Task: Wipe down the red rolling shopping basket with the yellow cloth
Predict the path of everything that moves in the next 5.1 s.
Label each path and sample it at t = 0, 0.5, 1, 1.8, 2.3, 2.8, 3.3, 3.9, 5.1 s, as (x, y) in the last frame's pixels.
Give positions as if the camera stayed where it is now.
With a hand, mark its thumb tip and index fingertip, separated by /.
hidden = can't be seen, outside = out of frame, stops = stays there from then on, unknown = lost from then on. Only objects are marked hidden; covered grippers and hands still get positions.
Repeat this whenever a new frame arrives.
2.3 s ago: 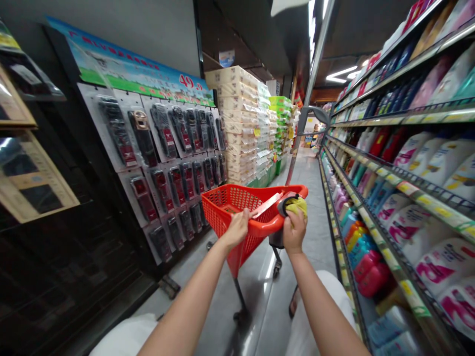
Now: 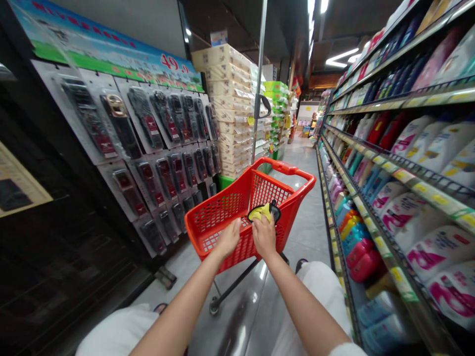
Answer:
red rolling shopping basket: (239, 218) (228, 229) (226, 250) (231, 260) (231, 253) (228, 252) (229, 258) (232, 259) (238, 249)
yellow and gray cloth: (263, 213) (250, 224) (250, 270) (260, 197) (243, 188) (208, 189) (235, 192) (212, 191) (250, 168)
left hand: (238, 221)/(243, 221) (186, 218)/(195, 220) (200, 221)/(190, 211) (191, 219)/(188, 213) (192, 220)/(188, 212) (192, 223)/(189, 214) (190, 223)/(188, 214) (193, 222)/(191, 212) (207, 207)/(206, 208)
right hand: (253, 223)/(248, 221) (242, 236)/(239, 243) (247, 292)/(243, 299) (253, 195)/(261, 176) (245, 195)/(246, 186) (208, 202)/(209, 190) (241, 198)/(235, 191) (214, 194)/(213, 192) (249, 171)/(250, 170)

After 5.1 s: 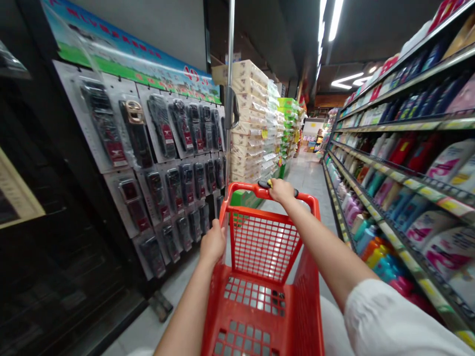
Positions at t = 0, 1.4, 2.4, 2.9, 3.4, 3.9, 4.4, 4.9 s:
red rolling shopping basket: (260, 287) (255, 291) (256, 284) (257, 287) (264, 293) (260, 292) (260, 294) (263, 297)
yellow and gray cloth: (271, 185) (245, 187) (287, 199) (300, 207) (276, 209) (235, 208) (224, 205) (221, 216)
left hand: (223, 229)/(221, 229) (221, 237)/(215, 214) (220, 229)/(214, 210) (220, 228)/(214, 210) (223, 231)/(219, 213) (222, 233)/(219, 213) (223, 233)/(223, 217) (222, 236)/(226, 225)
right hand: (271, 188)/(270, 187) (250, 190)/(249, 188) (292, 204)/(281, 202) (302, 214)/(300, 213) (283, 213)/(280, 208) (236, 212)/(233, 210) (232, 206)/(226, 200) (230, 219)/(221, 216)

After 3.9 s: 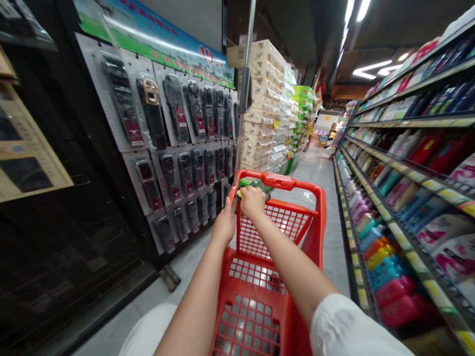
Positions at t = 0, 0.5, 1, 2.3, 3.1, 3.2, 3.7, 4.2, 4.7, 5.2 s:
red rolling shopping basket: (263, 272) (264, 274) (266, 277) (260, 272) (261, 272) (259, 272) (256, 265) (261, 268) (256, 264) (256, 260)
yellow and gray cloth: (243, 194) (233, 190) (231, 200) (246, 202) (276, 219) (273, 215) (235, 209) (271, 213) (284, 227) (235, 210)
left hand: (231, 216)/(228, 197) (231, 216)/(232, 201) (230, 218)/(234, 209) (228, 218)/(230, 198) (226, 215)/(229, 199) (225, 215)/(228, 198) (225, 218)/(227, 200) (225, 215)/(228, 197) (224, 215)/(227, 197) (221, 216)/(224, 197)
right hand: (244, 197)/(241, 195) (242, 191)/(235, 185) (238, 203)/(230, 200) (242, 215)/(236, 213) (282, 223)/(278, 218) (275, 219)/(271, 212) (233, 214)/(231, 210) (261, 220)/(262, 221) (279, 233)/(285, 223) (234, 218)/(232, 211)

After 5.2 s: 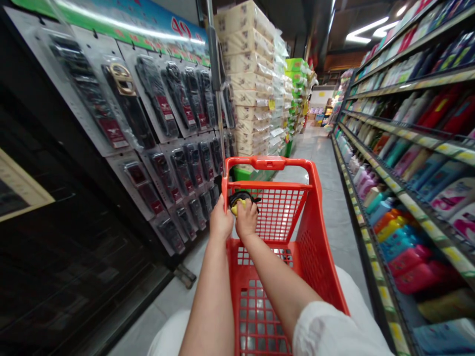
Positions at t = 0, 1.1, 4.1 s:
red rolling shopping basket: (271, 252) (270, 253) (275, 263)
yellow and gray cloth: (240, 203) (288, 208) (231, 255)
left hand: (227, 211)/(227, 191) (229, 209)/(227, 188) (221, 199)/(225, 199)
right hand: (240, 211)/(237, 204) (281, 213)/(287, 204) (233, 246)/(229, 248)

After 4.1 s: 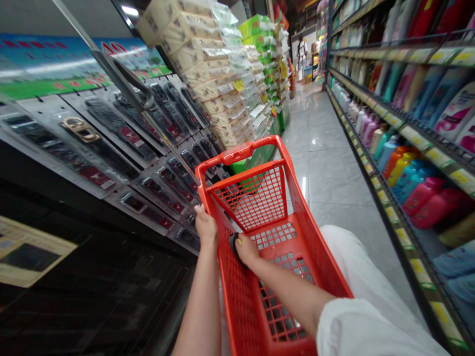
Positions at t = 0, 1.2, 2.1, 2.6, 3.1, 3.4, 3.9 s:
red rolling shopping basket: (269, 242) (265, 246) (262, 246) (268, 252) (269, 253) (267, 253) (266, 252)
yellow and gray cloth: (236, 244) (258, 246) (283, 221) (284, 235) (271, 237) (278, 228) (250, 248)
left hand: (202, 204)/(211, 201) (212, 214)/(204, 206) (211, 216)/(205, 208) (211, 218)/(206, 209) (210, 219)/(205, 210) (210, 218)/(205, 210) (209, 217)/(202, 208)
right hand: (235, 237)/(233, 239) (252, 266)/(244, 256) (284, 227)/(283, 219) (278, 245)/(278, 232) (270, 251)/(268, 238) (275, 235)/(275, 228) (255, 261)/(251, 257)

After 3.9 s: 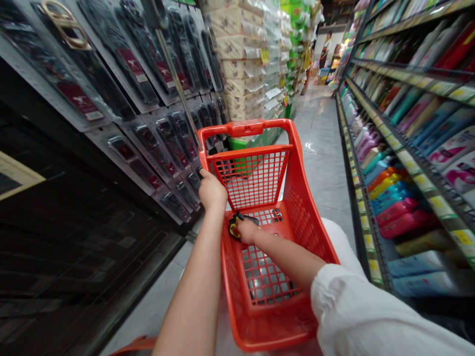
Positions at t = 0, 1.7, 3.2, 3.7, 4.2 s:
yellow and gray cloth: (239, 225) hidden (224, 261) (231, 249) (242, 305)

